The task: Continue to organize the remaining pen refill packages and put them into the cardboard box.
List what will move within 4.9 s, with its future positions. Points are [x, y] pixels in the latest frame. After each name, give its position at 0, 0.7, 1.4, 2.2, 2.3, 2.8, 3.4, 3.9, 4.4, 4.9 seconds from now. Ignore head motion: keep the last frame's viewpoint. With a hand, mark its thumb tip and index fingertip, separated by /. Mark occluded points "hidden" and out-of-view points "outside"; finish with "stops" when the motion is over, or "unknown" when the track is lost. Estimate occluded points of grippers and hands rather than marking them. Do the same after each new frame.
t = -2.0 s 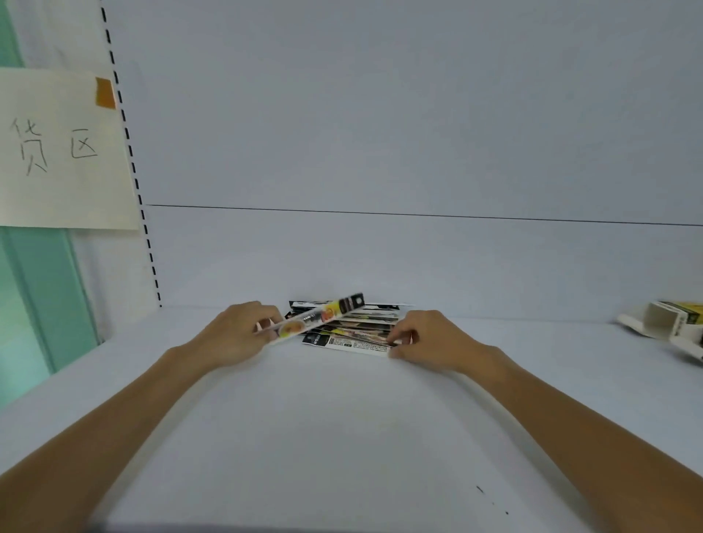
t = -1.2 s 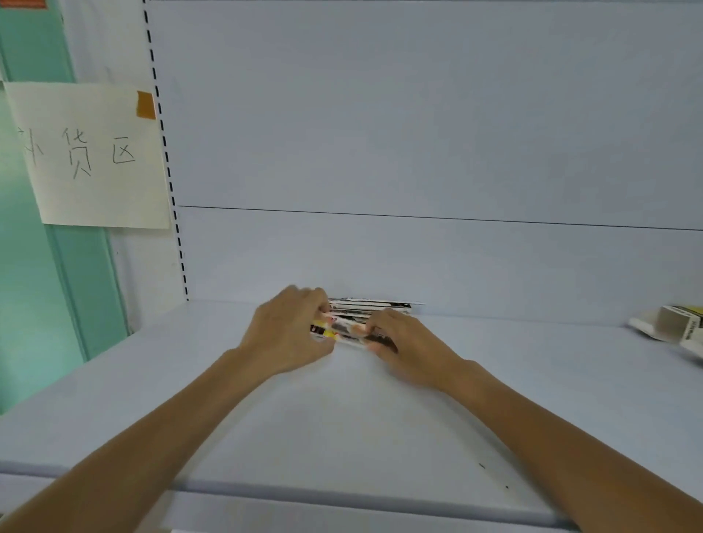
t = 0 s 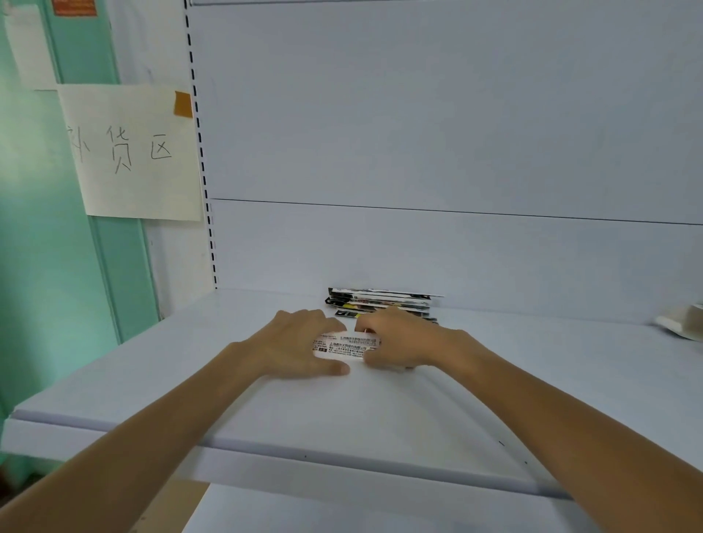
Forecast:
first bunch of pen refill packages: [346, 346] [401, 351] [408, 341] [640, 360] [695, 359] outside outside outside outside outside
left hand: [350, 365]/[347, 334] [404, 365]/[395, 349] [441, 366]/[418, 349] outside/[694, 363] outside outside outside outside outside outside
right hand: [364, 354]/[360, 344] [424, 363]/[425, 356] [432, 350]/[443, 319] outside/[685, 299] outside outside outside outside outside outside

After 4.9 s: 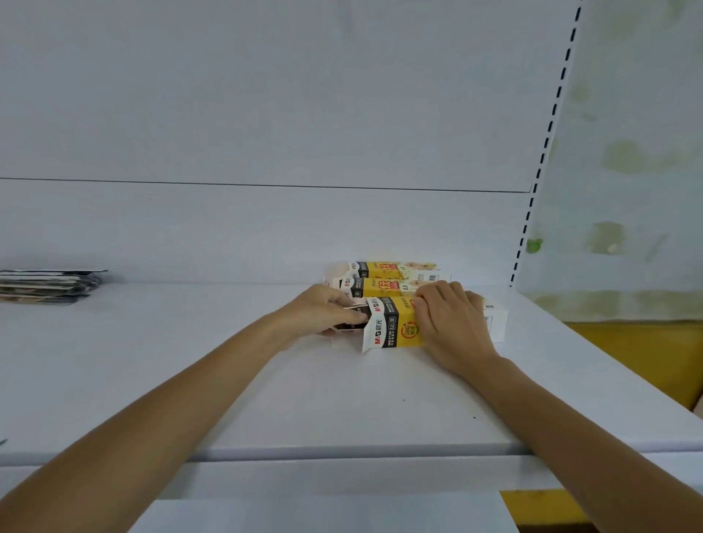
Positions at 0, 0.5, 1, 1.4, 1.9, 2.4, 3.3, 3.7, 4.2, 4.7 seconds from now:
first bunch of pen refill packages: [354, 318] [366, 322] [363, 320] [368, 311] hidden hidden hidden hidden hidden hidden
left hand: [368, 316]/[366, 311] [371, 312]/[367, 309] [361, 313]/[365, 317] [383, 302]/[386, 314] [329, 294]/[333, 299] [34, 304]/[39, 304] outside outside outside outside
right hand: [421, 297]/[419, 302] [408, 295]/[417, 309] [411, 294]/[414, 304] [397, 303]/[411, 306] [399, 307]/[410, 301] [166, 282]/[163, 262] [53, 270]/[45, 278] outside/[18, 298] [43, 293]/[56, 286] [9, 299]/[1, 289]

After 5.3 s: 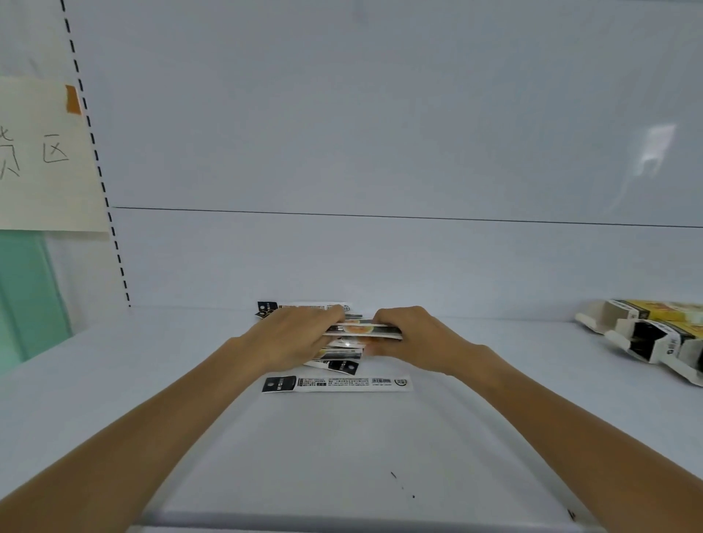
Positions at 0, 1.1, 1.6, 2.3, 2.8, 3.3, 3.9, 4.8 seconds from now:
second bunch of pen refill packages: [346, 330] [488, 327] [633, 353] [702, 370] outside outside outside hidden
yellow cardboard refill box: [692, 359] [692, 359] outside outside outside [700, 365] outside outside
yellow cardboard refill box: [665, 339] [665, 339] [665, 339] [665, 339] [665, 339] [665, 339] [665, 339] [684, 333]
left hand: [332, 328]/[336, 321] [525, 330]/[511, 318] [673, 347]/[656, 334] outside outside outside outside outside
right hand: [362, 347]/[375, 338] [540, 300]/[531, 304] outside outside outside outside outside outside/[694, 297]

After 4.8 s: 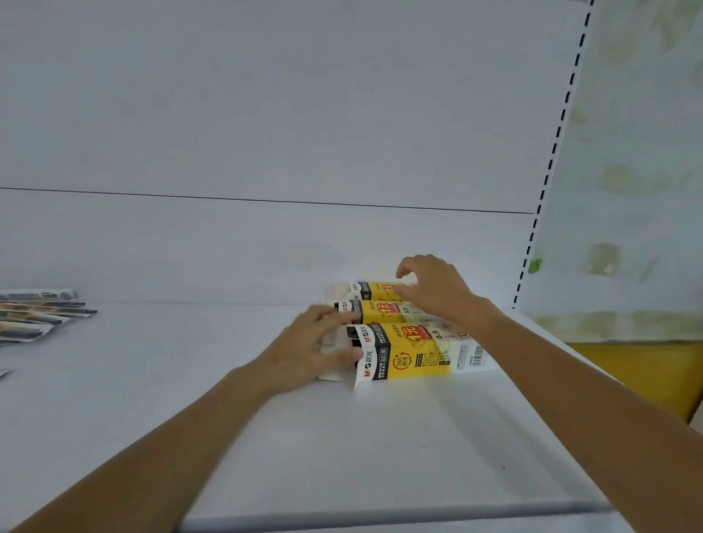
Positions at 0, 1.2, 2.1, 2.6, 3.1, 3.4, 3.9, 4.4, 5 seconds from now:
yellow cardboard refill box: [423, 349] [396, 334] stops
yellow cardboard refill box: [393, 291] [467, 379] hidden hidden hidden hidden hidden hidden [479, 367]
left hand: [362, 351]/[366, 313] [308, 298]/[313, 298] outside outside outside outside outside outside outside/[1, 337]
right hand: [395, 284]/[398, 275] [405, 369]/[401, 307] outside outside outside outside outside outside outside

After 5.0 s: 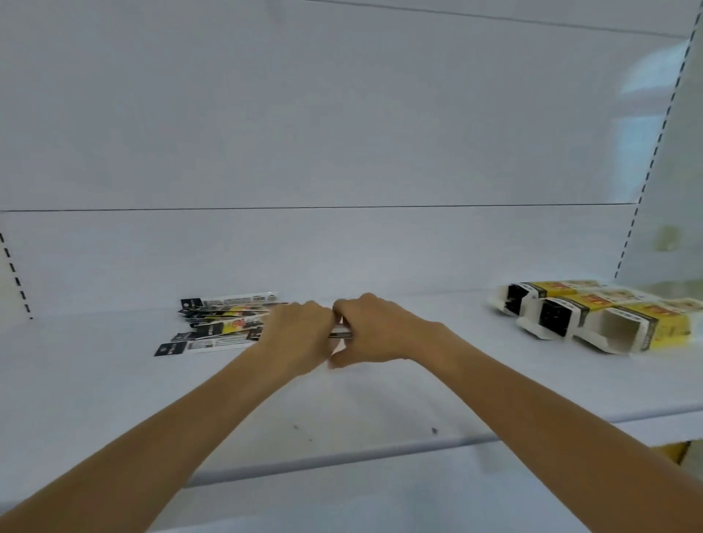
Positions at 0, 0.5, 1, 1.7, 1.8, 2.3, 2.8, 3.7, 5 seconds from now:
third bunch of pen refill packages: [338, 333] [510, 315] [579, 320] [577, 338] [569, 340] [566, 343] hidden hidden hidden
yellow cardboard refill box: [648, 325] [648, 325] [639, 324] [622, 329] [628, 327] [635, 329] [641, 329] [663, 325] [663, 325]
left hand: [335, 326]/[324, 325] [545, 312]/[511, 315] [618, 321]/[585, 306] [606, 344]/[574, 331] [602, 343]/[582, 326] [554, 334]/[539, 335] [597, 332]/[601, 338] [559, 321]/[592, 318] [214, 350]/[202, 306]
right hand: [327, 357]/[337, 327] [572, 258]/[554, 268] [684, 297]/[672, 310] [643, 305]/[648, 311] [647, 300]/[650, 312] [672, 304]/[658, 320] [674, 304]/[660, 320] [660, 281]/[632, 265] [285, 301]/[284, 305]

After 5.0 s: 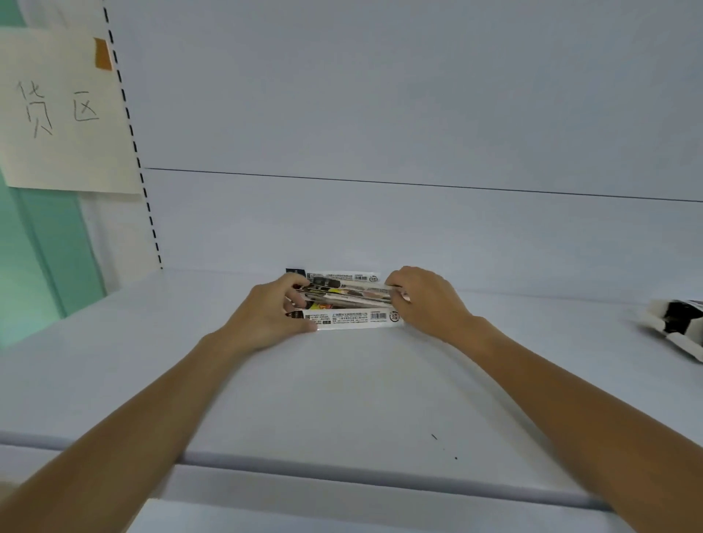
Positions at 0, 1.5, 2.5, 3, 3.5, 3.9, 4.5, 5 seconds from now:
fourth bunch of pen refill packages: [346, 296] [360, 330] [690, 330] outside outside outside hidden hidden
left hand: [320, 326]/[310, 279] [345, 332]/[345, 329] [699, 331]/[682, 299] outside outside outside outside outside
right hand: [395, 285]/[391, 289] [374, 330]/[379, 326] outside outside outside outside outside outside

